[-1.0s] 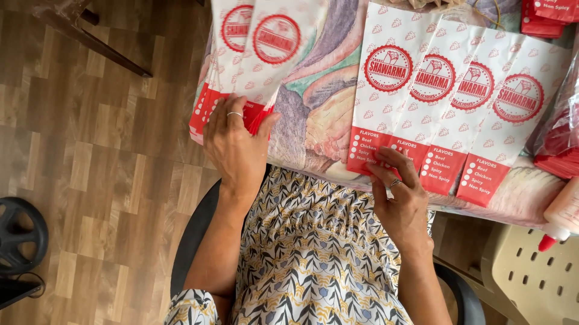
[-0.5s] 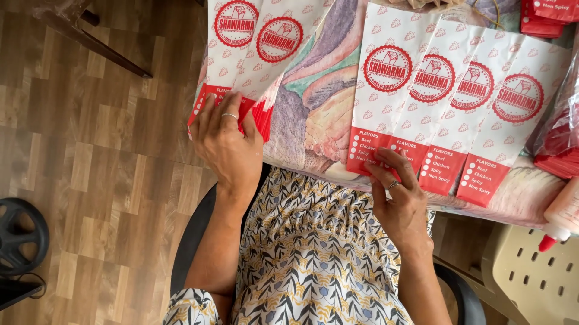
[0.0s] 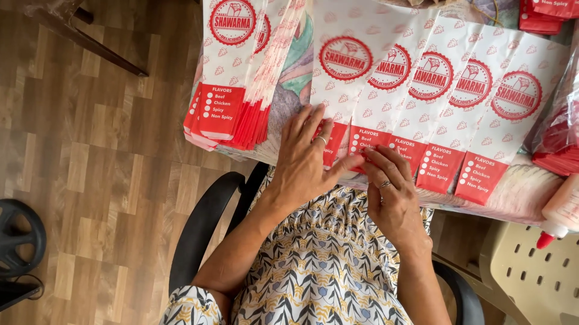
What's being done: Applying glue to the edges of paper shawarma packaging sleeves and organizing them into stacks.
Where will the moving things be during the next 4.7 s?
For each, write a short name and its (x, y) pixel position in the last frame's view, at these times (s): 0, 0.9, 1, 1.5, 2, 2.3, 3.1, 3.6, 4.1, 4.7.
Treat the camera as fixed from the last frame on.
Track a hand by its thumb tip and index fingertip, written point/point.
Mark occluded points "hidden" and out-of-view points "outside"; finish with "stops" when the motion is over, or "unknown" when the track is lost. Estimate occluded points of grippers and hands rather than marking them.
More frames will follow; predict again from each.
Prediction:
red and white shawarma sleeve: (341, 79) (348, 73) (349, 73) (353, 75) (352, 74) (347, 76) stops
red and white shawarma sleeve: hidden hidden hidden hidden hidden hidden (282, 48) (275, 58) (261, 58) (302, 53)
left hand: (355, 159)/(330, 125) (323, 167)/(320, 158) (323, 165)/(322, 157) (329, 158)/(326, 155) (318, 153)/(326, 148) (256, 110)/(253, 98) (259, 115)/(263, 100) (254, 119)/(258, 105) (250, 130)/(245, 89) (277, 129)/(292, 100)
right hand: (372, 174)/(357, 163) (329, 169)/(331, 161) (331, 168)/(334, 160) (339, 162)/(342, 161) (343, 159)/(340, 157) (343, 159)/(337, 154) (342, 162)/(334, 156) (341, 164)/(332, 156) stops

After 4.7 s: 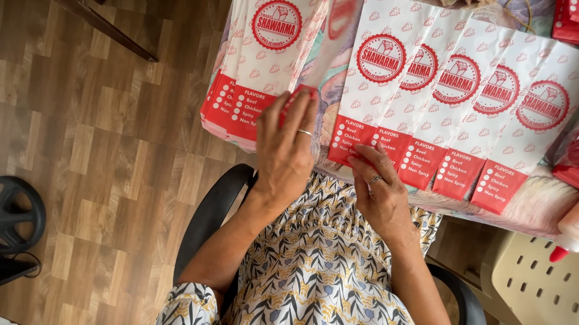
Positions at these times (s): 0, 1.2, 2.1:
red and white shawarma sleeve: (329, 49) (341, 59) (340, 64)
left hand: (295, 126)/(315, 97) (316, 148)/(319, 135) (309, 146)/(310, 141)
right hand: (358, 168)/(348, 158) (347, 161)/(337, 148) (319, 149)/(322, 147)

